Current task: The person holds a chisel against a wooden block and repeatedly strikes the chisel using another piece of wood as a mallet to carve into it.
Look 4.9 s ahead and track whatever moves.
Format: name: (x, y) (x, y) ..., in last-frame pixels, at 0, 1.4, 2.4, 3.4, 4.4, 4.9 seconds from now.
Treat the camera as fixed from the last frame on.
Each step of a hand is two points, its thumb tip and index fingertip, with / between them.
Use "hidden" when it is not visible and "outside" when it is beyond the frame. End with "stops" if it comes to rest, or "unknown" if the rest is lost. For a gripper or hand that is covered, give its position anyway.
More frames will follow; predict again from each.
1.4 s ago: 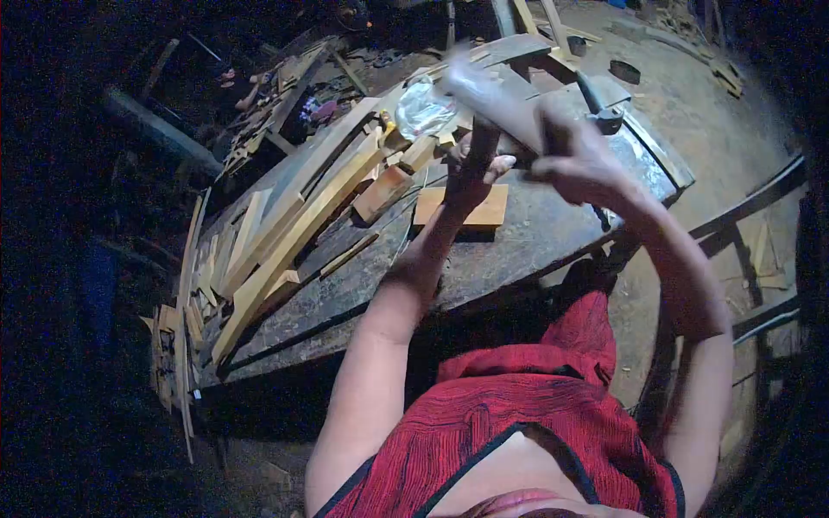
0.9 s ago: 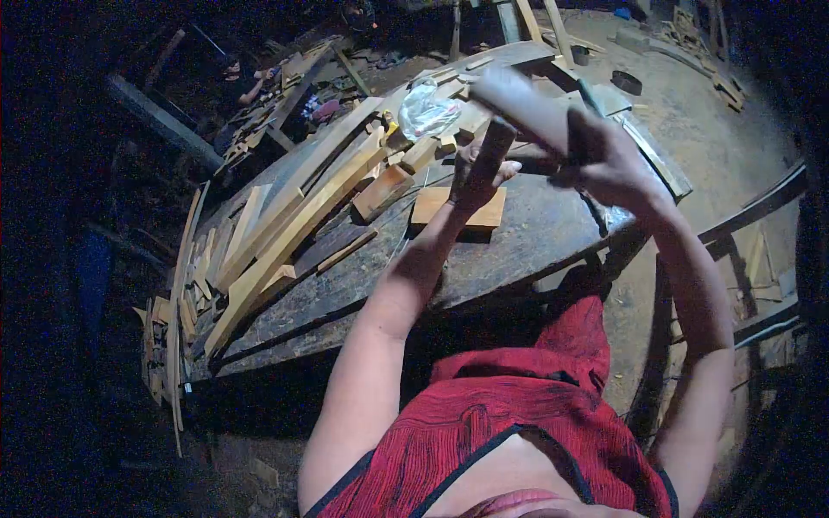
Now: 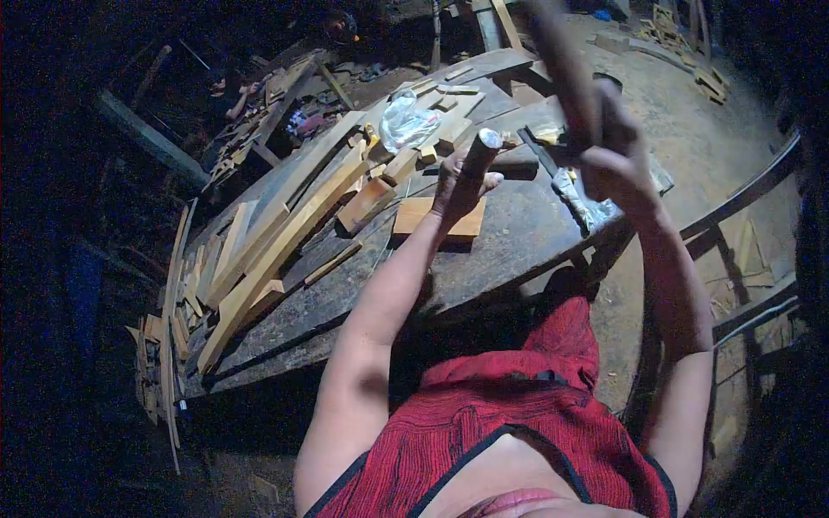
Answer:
wooden-handled chisel: (474, 168) (373, 186) (399, 178) (403, 174) (409, 178) (392, 184)
reddish-brown wooden bar (mallet): (574, 84) (518, 206) (335, 113) (269, 76) (339, 114) (472, 158)
left hand: (500, 182)/(494, 149) (373, 164)/(368, 170) (411, 164)/(405, 166) (422, 165)/(417, 163) (427, 165)/(421, 164) (408, 168)/(401, 169)
right hand: (577, 155)/(576, 104) (506, 229)/(515, 226) (360, 141)/(352, 101) (319, 126)/(319, 119) (379, 137)/(380, 103) (469, 192)/(481, 183)

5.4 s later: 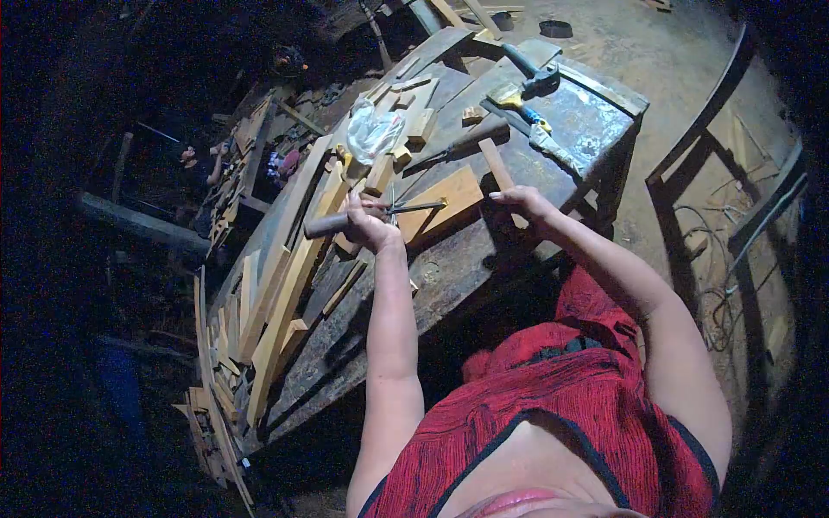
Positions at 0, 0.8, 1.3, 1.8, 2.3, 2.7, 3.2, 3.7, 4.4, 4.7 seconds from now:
wooden-handled chisel: (368, 215) (378, 183) (381, 177) (397, 160) (410, 152) (419, 147) (422, 144) (424, 146) (411, 151) (365, 197)
reddish-brown wooden bar (mallet): (501, 177) (498, 180) (498, 183) (470, 135) (365, 39) (381, 14) (431, 18) (426, 104) (453, 119) (510, 166)
left hand: (353, 194)/(357, 204) (377, 156)/(370, 163) (382, 153)/(375, 157) (409, 139)/(401, 144) (430, 142)/(428, 141) (442, 136)/(430, 139) (446, 138)/(434, 139) (446, 131)/(431, 137) (430, 136)/(419, 141) (351, 167)/(351, 179)
right hand: (494, 194)/(499, 200) (493, 200)/(501, 197) (494, 202)/(499, 205) (476, 167)/(481, 141) (420, 95)/(403, 50) (430, 79)/(413, 40) (435, 79)/(432, 56) (455, 136)/(448, 92) (487, 156)/(479, 121) (527, 189)/(536, 164)

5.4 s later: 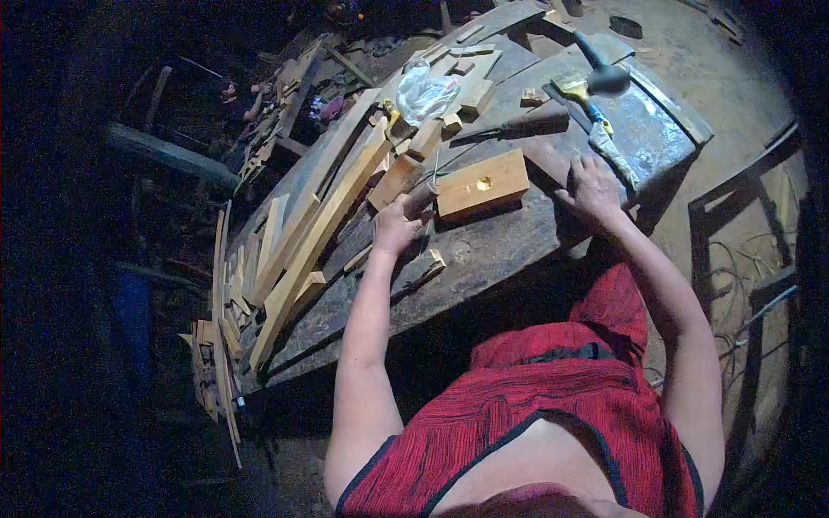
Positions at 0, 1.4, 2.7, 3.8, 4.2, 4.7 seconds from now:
orange wooden block with a carved hole: (482, 185) (492, 181) (737, 252) (574, 182) (506, 185) (495, 190)
left hand: (425, 215)/(412, 199) (472, 222)/(448, 173) (626, 283)/(623, 253) (556, 246)/(526, 176) (495, 238)/(464, 182) (481, 238)/(462, 187)
right hand: (563, 190)/(579, 165) (561, 194)/(580, 161) (723, 280)/(751, 262) (577, 221)/(577, 209) (581, 212)/(590, 181) (567, 193)/(578, 159)

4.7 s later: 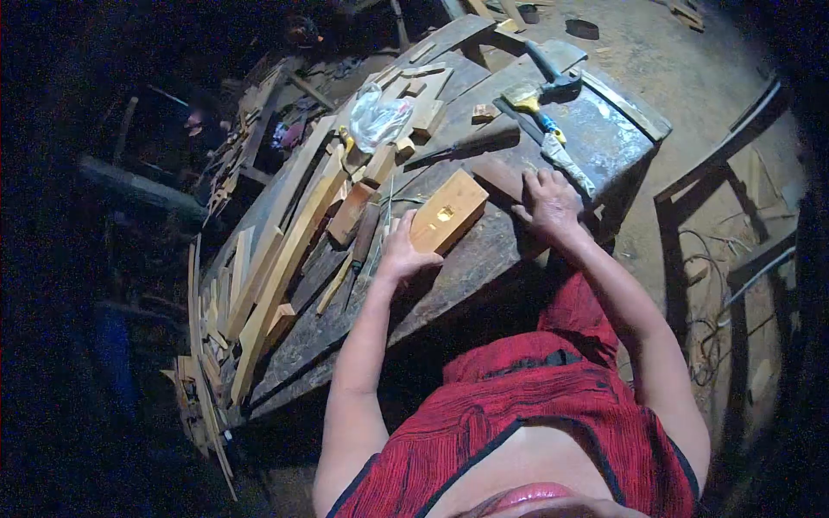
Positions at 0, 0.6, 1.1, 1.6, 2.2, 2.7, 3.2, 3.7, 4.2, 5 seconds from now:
wooden-handled chisel: (360, 251) (360, 251) (364, 236) (319, 193) (393, 154) (407, 152) (427, 144) (435, 141) (430, 144) (440, 143)
reddish-brown wooden bar (mallet): (508, 180) (508, 180) (508, 180) (508, 180) (508, 180) (508, 180) (508, 180) (515, 126) (476, 30) (462, 22)
left hand: (437, 261)/(415, 212) (368, 235)/(350, 224) (375, 239)/(360, 232) (317, 182)/(319, 180) (387, 137)/(377, 136) (407, 134)/(391, 131) (444, 131)/(420, 127) (456, 131)/(437, 131) (454, 137)/(434, 130) (463, 136)/(442, 135)
right hand: (520, 208)/(529, 174) (522, 206)/(528, 171) (523, 208)/(530, 170) (523, 208)/(530, 171) (523, 209)/(530, 173) (522, 209)/(530, 172) (521, 208)/(532, 174) (526, 156)/(534, 139) (487, 73)/(479, 49) (489, 69)/(482, 44)

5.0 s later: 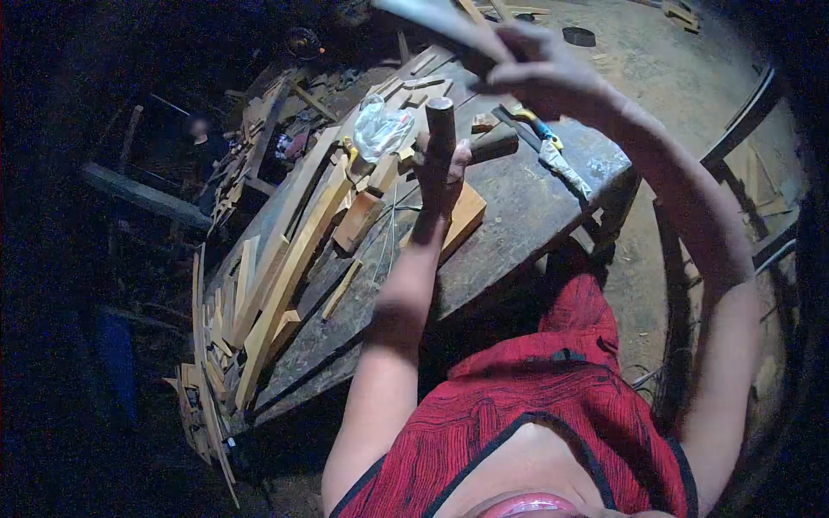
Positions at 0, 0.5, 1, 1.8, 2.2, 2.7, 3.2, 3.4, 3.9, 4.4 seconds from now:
wooden-handled chisel: (442, 150) (441, 152) (382, 186) (368, 223) (371, 211) (378, 237) (378, 226) (380, 245) (365, 254) (363, 252)
reddish-brown wooden bar (mallet): (460, 36) (472, 36) (487, 200) (488, 209) (490, 206) (341, 210) (281, 217) (328, 237) (464, 177) (468, 187)
left hand: (463, 144)/(444, 143) (463, 147)/(448, 138) (394, 170)/(388, 176) (369, 200)/(362, 203) (378, 191)/(374, 199) (388, 210)/(376, 207) (393, 208)/(379, 196) (403, 205)/(372, 192) (374, 237)/(360, 237) (349, 233)/(352, 241)
right hand: (485, 79)/(479, 56) (481, 102)/(477, 61) (498, 230)/(513, 201) (500, 239)/(514, 210) (501, 236)/(515, 203) (369, 229)/(355, 180) (318, 239)/(304, 196) (361, 244)/(342, 206) (465, 213)/(480, 187) (478, 214)/(478, 210)

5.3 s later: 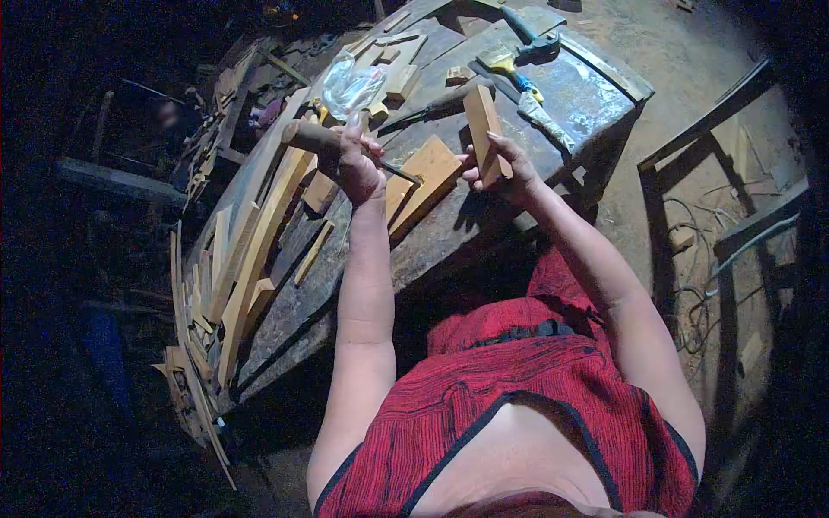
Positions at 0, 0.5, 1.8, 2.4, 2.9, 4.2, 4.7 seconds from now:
wooden-handled chisel: (348, 152) (374, 133) (394, 126) (330, 194) (339, 170) (376, 128) (395, 119)
reddish-brown wooden bar (mallet): (487, 135) (486, 134) (411, 81) (452, 147) (477, 145) (462, 123) (390, 49)
left hand: (352, 122)/(347, 130) (392, 104)/(382, 116) (420, 108)/(402, 116) (314, 170)/(317, 182) (330, 138)/(330, 153) (390, 114)/(386, 115) (419, 110)/(408, 114)
right hand: (492, 132)/(473, 150) (490, 135)/(472, 149) (444, 119)/(437, 79) (462, 171)/(451, 170) (481, 157)/(470, 165) (464, 152)/(469, 149) (447, 80)/(434, 32)

